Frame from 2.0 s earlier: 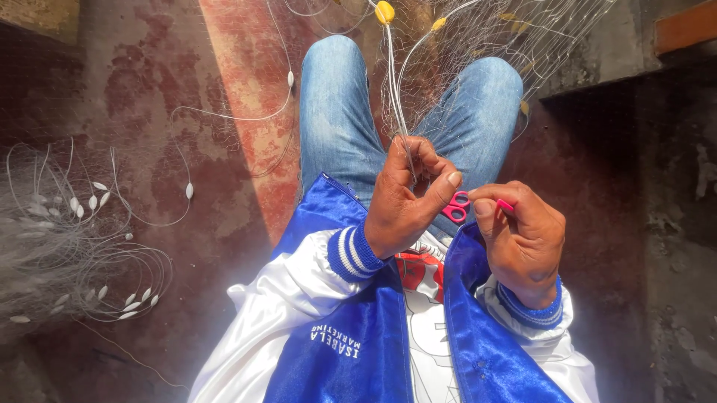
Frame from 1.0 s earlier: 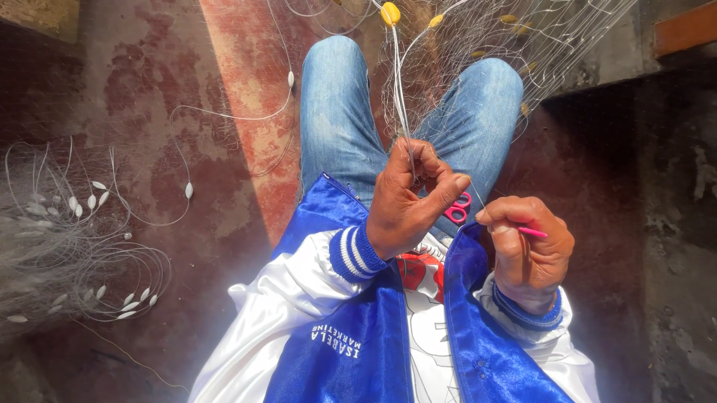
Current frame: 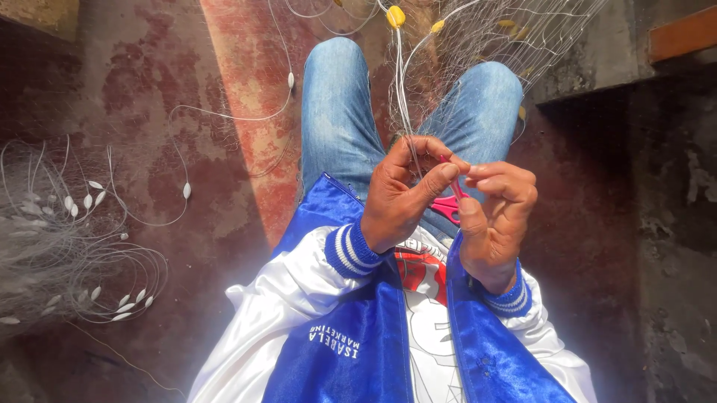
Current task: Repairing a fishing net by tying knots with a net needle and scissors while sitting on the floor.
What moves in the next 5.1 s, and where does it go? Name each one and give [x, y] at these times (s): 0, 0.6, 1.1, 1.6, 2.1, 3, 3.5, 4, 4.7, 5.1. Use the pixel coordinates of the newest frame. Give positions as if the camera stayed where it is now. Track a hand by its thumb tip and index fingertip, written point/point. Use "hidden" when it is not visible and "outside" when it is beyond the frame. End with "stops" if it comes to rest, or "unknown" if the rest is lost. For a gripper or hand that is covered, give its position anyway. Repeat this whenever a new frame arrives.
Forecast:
pink-handled scissors: [445, 208] [485, 186] [514, 170] [484, 187] [505, 208] [509, 206] [506, 202] [510, 206] [500, 178] [502, 186]
pink net needle: [456, 187] [476, 195] hidden hidden hidden hidden hidden hidden [444, 206] [442, 205]
left hand: [453, 169]/[446, 155] [458, 178]/[447, 168] [453, 190]/[440, 184] [450, 200]/[441, 192] [452, 200]/[443, 194] [449, 195]/[439, 188] [447, 195]/[438, 187] [450, 193]/[440, 188] [446, 191]/[438, 181] [448, 186]/[439, 164]
right hand: [471, 194]/[484, 190] [427, 210]/[437, 209] [523, 183]/[509, 173] [489, 188]/[483, 183] [486, 192]/[481, 176] [486, 188]/[483, 172] [488, 188]/[478, 180] [490, 188]/[480, 179] [506, 183]/[495, 172] [497, 182]/[492, 181]

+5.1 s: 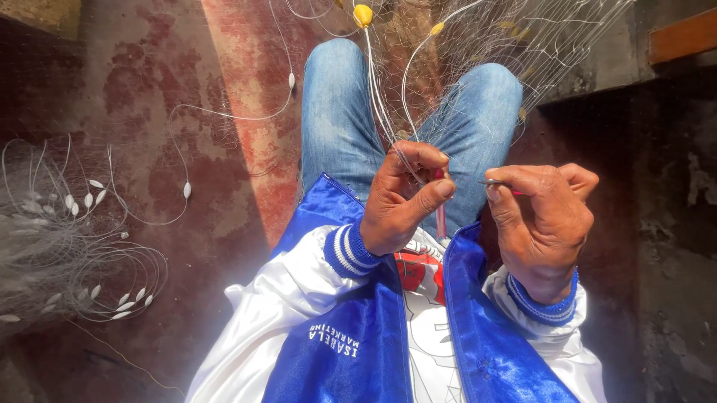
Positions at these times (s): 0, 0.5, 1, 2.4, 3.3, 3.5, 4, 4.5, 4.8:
pink-handled scissors: [502, 187] [497, 188] [493, 187] [483, 206] [451, 201] [480, 211] [555, 201] [555, 202] [544, 199]
pink net needle: [440, 206] [435, 213] [436, 218] [448, 187] [429, 204] stops
fishing net with yellow floats: [457, 54] [457, 54] [458, 54] [451, 52] [456, 49] [479, 45] outside outside outside
left hand: [448, 186]/[439, 164] [441, 182]/[461, 151] [444, 187]/[463, 176] [442, 167]/[440, 147] [388, 132]/[392, 120] [416, 145]/[423, 135] [428, 96]/[433, 93] [438, 47]/[444, 47] [435, 12]/[435, 14]
right hand: [497, 183]/[492, 182] [485, 184]/[480, 181] [473, 183]/[476, 174] [448, 202]/[444, 195] [434, 200]/[437, 180] [505, 163]/[458, 155] [624, 186]/[628, 177] [609, 199]/[609, 196] [609, 176]/[595, 146]

